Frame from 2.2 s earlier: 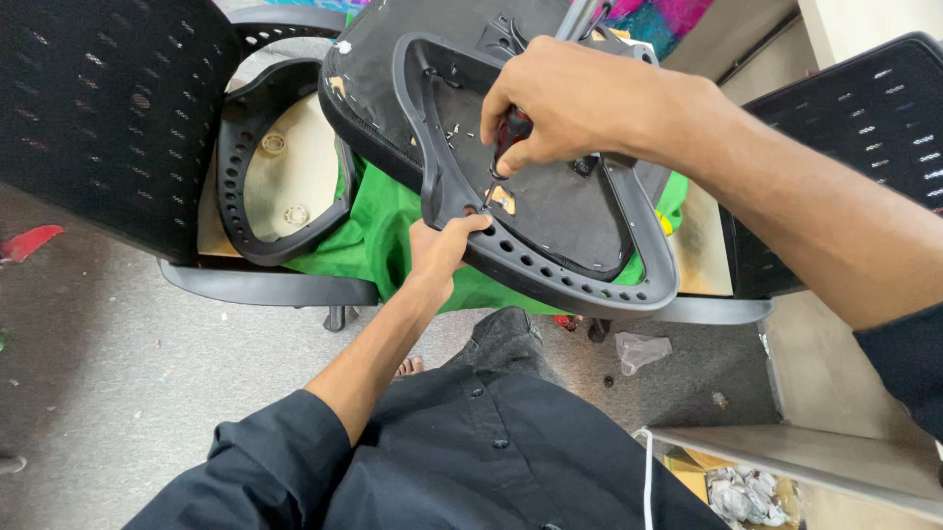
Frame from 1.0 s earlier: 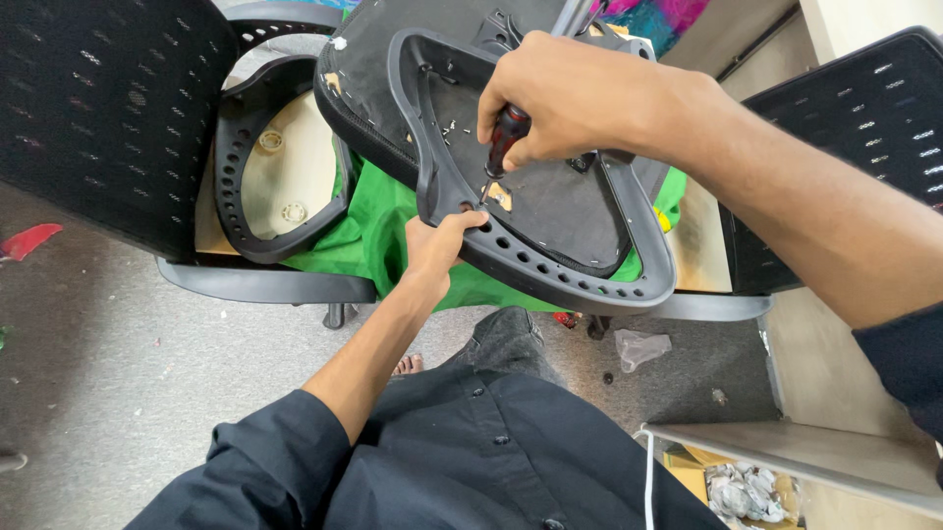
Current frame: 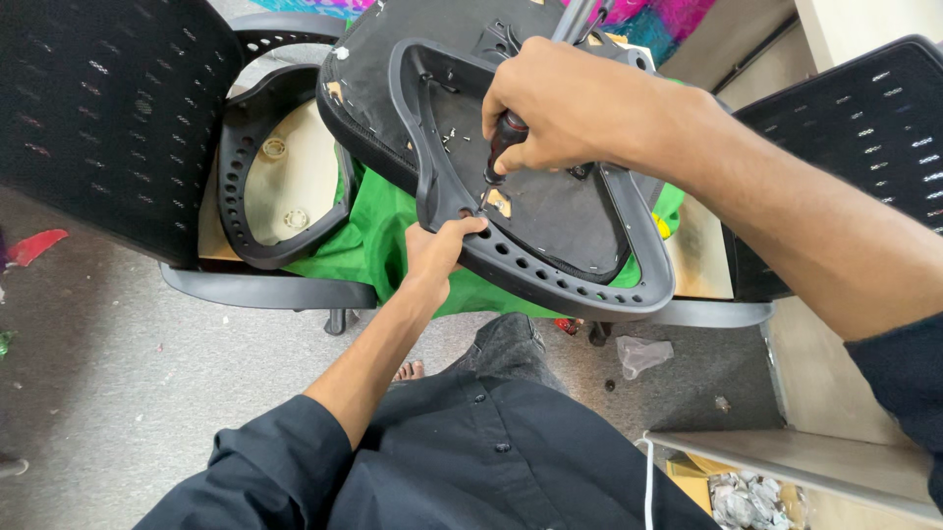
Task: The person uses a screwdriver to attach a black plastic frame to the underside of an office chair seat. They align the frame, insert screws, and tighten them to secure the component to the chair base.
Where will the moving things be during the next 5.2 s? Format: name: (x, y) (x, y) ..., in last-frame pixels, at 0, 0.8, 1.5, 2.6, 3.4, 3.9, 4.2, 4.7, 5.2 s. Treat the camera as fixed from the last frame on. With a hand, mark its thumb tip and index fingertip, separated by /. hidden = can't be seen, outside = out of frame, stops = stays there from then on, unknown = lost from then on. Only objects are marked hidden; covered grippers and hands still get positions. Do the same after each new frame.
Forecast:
red and black screwdriver: (504, 146) (505, 143) (499, 160) (505, 148) (498, 141) (495, 152) (491, 161) (505, 143) (494, 161)
right hand: (502, 167)/(492, 133) (512, 164)/(488, 128) (476, 142)/(510, 128) (492, 173)/(497, 143) (485, 149)/(496, 147) (485, 186)/(489, 155) (465, 138)/(512, 138) (509, 170)/(486, 136) (479, 139)/(531, 137)

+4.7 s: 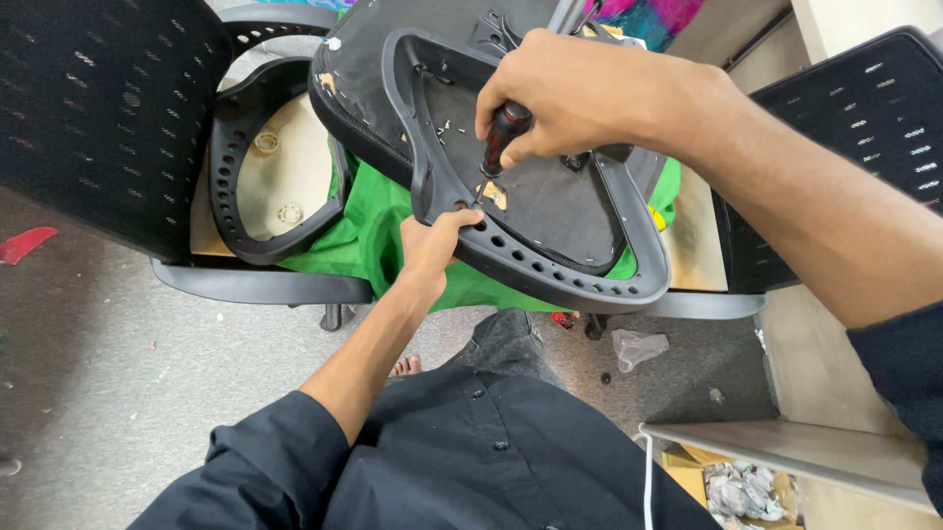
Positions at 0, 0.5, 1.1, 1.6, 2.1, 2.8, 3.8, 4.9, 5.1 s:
red and black screwdriver: (502, 138) (492, 157) (497, 139) (500, 129) (510, 130) (505, 145) (507, 141) (502, 131) (500, 131)
right hand: (507, 166)/(483, 132) (477, 135)/(529, 133) (492, 168)/(486, 133) (474, 154)/(498, 130) (500, 160)/(502, 128) (512, 175)/(496, 139) (514, 170)/(493, 135) (492, 161)/(494, 127) (480, 154)/(495, 127)

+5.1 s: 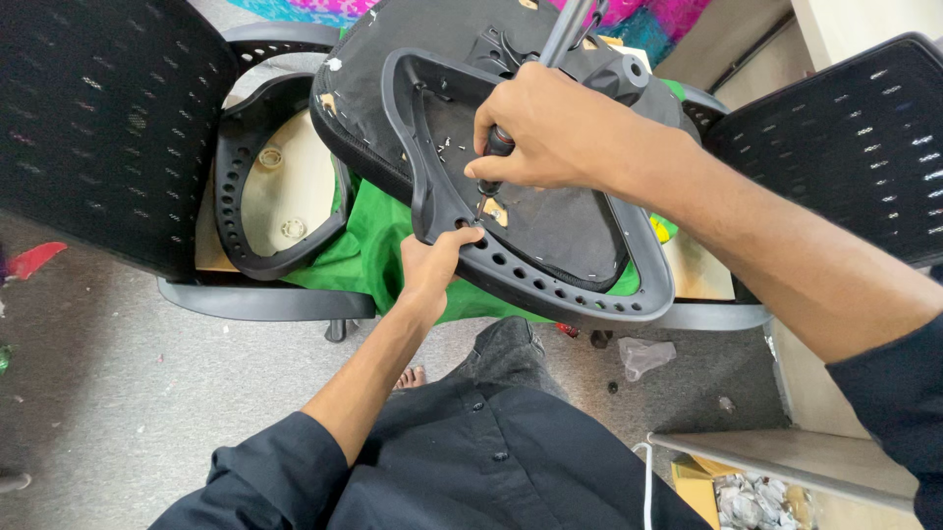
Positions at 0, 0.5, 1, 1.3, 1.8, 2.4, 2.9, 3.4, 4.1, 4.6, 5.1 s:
red and black screwdriver: (497, 149) (502, 149) (500, 151) (497, 170) (509, 149) (509, 155) (494, 153) (496, 156) (485, 152) (494, 161) (487, 153)
left hand: (475, 233)/(468, 230) (475, 233)/(467, 229) (474, 231)/(460, 229) (474, 231)/(458, 226) (474, 231)/(464, 226) (473, 231)/(464, 227) (472, 229)/(462, 223) (472, 229)/(463, 225) (473, 229)/(459, 226) (472, 228)/(447, 225) (473, 230)/(459, 225)
right hand: (477, 172)/(491, 145) (468, 172)/(499, 143) (481, 162)/(499, 148) (470, 149)/(509, 142) (499, 179)/(504, 140) (488, 188)/(493, 137) (490, 179)/(487, 144) (474, 164)/(497, 146) (479, 158)/(526, 168) (497, 185)/(479, 149) (460, 163)/(501, 145)

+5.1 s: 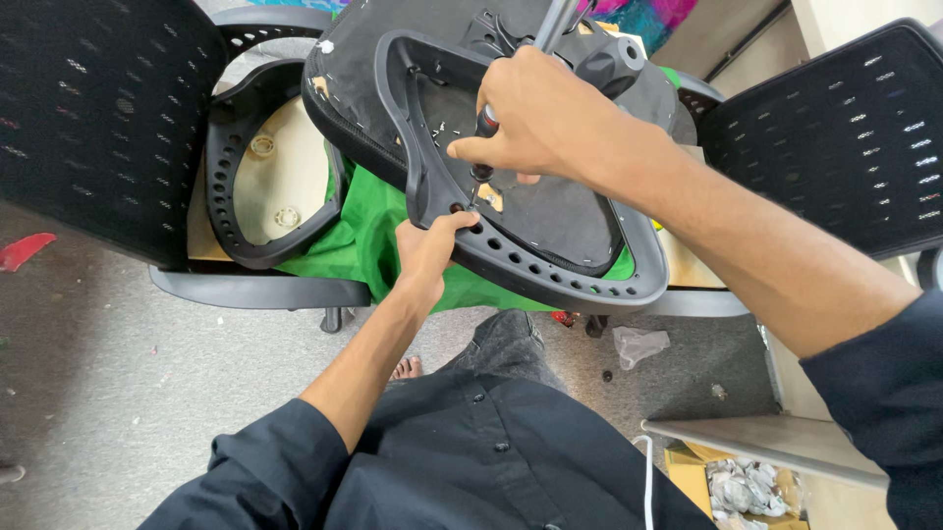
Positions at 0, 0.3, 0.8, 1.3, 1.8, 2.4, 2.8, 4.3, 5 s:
red and black screwdriver: (485, 135) (492, 136) (490, 140) (506, 138) (491, 139) (584, 171) (603, 241) (639, 252) (626, 256)
black plastic armrest frame: (517, 178) (517, 179) (518, 178) (518, 177) (517, 179) (536, 184) stops
small metal screw: hidden hidden hidden hidden hidden hidden hidden (501, 201) (505, 223)
left hand: (471, 217)/(456, 212) (471, 218)/(460, 212) (471, 217)/(459, 212) (471, 218)/(459, 214) (471, 219)/(461, 214) (464, 209)/(398, 166) (465, 152)/(461, 140) (519, 199)/(513, 199) (503, 223)/(506, 229)
right hand: (457, 145)/(499, 127) (467, 176)/(481, 131) (471, 163)/(489, 137) (491, 174)/(491, 132) (466, 162)/(516, 166) (603, 168)/(596, 165) (634, 251)/(620, 242) (700, 252)/(668, 255) (690, 255)/(650, 258)

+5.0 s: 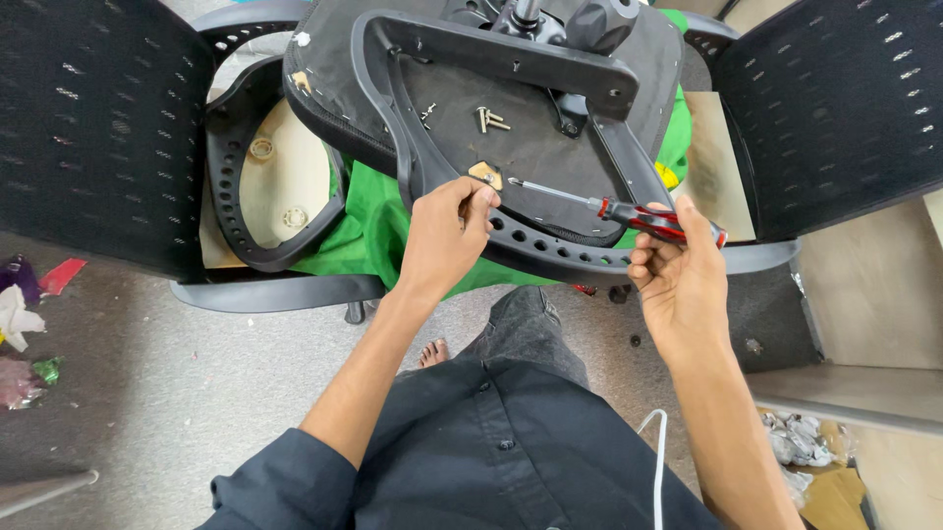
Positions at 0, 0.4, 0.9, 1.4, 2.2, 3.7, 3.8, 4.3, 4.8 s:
red and black screwdriver: (622, 212) (616, 217) (622, 235) (632, 236) (683, 282) (710, 394) (720, 386) (773, 336) (710, 290)
black plastic armrest frame: (510, 150) (510, 150) (510, 150) (510, 150) (522, 157) (728, 201) (738, 195) (732, 175) (697, 187)
left hand: (487, 193)/(493, 199) (484, 206)/(484, 200) (470, 192)/(476, 212) (463, 119)/(464, 126) (435, 159)/(384, 155) (634, 140)/(628, 123) (647, 137)/(639, 120) (661, 185)/(601, 136) (699, 266)/(638, 247)
right hand: (690, 203)/(649, 211) (678, 209)/(643, 216) (685, 222)/(651, 234) (701, 228)/(661, 237) (760, 271)/(718, 285) (744, 351)/(731, 325) (752, 345)/(738, 322) (778, 296)/(756, 287) (711, 248)/(701, 245)

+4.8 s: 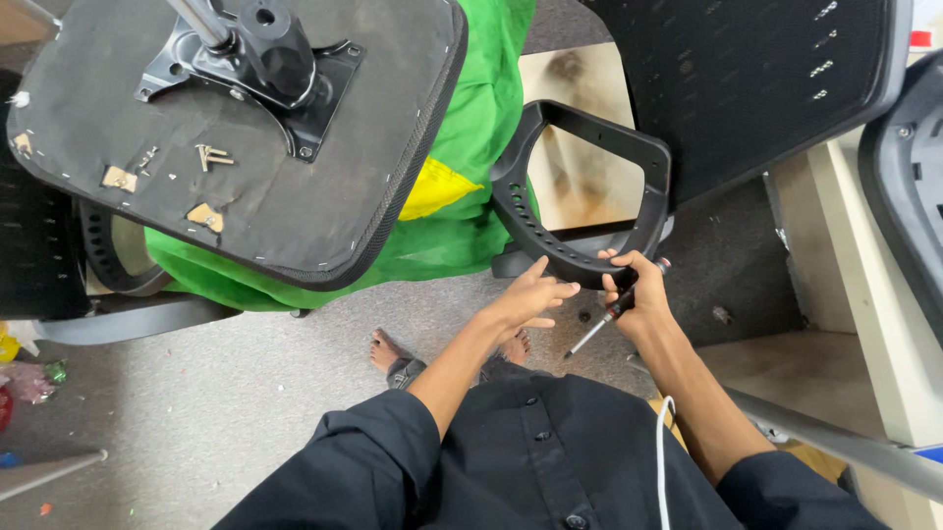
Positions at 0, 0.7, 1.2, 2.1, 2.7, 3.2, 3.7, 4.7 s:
red and black screwdriver: (616, 308) (597, 245) (567, 273) (373, 331) (316, 299) (277, 272) (271, 260) (302, 258)
black plastic armrest frame: (584, 191) (577, 141) (571, 157) (491, 193) (491, 193) (491, 193) hidden hidden
black plastic armrest frame: (121, 253) (121, 253) (121, 253) (121, 253) (121, 253) (112, 213) (167, 206) (177, 192)
left hand: (577, 290)/(538, 259) (550, 277)/(525, 258) (493, 275)/(491, 262) (317, 309)/(325, 299) (225, 297)/(231, 290) (229, 269)/(218, 279) (229, 276)/(254, 283) (255, 256)/(261, 260)
right hand: (616, 258)/(609, 253) (615, 209)/(607, 209) (590, 211)/(586, 234) (333, 337)/(347, 345) (285, 290)/(294, 298) (246, 266)/(254, 267) (249, 262)/(256, 250) (274, 253)/(287, 250)

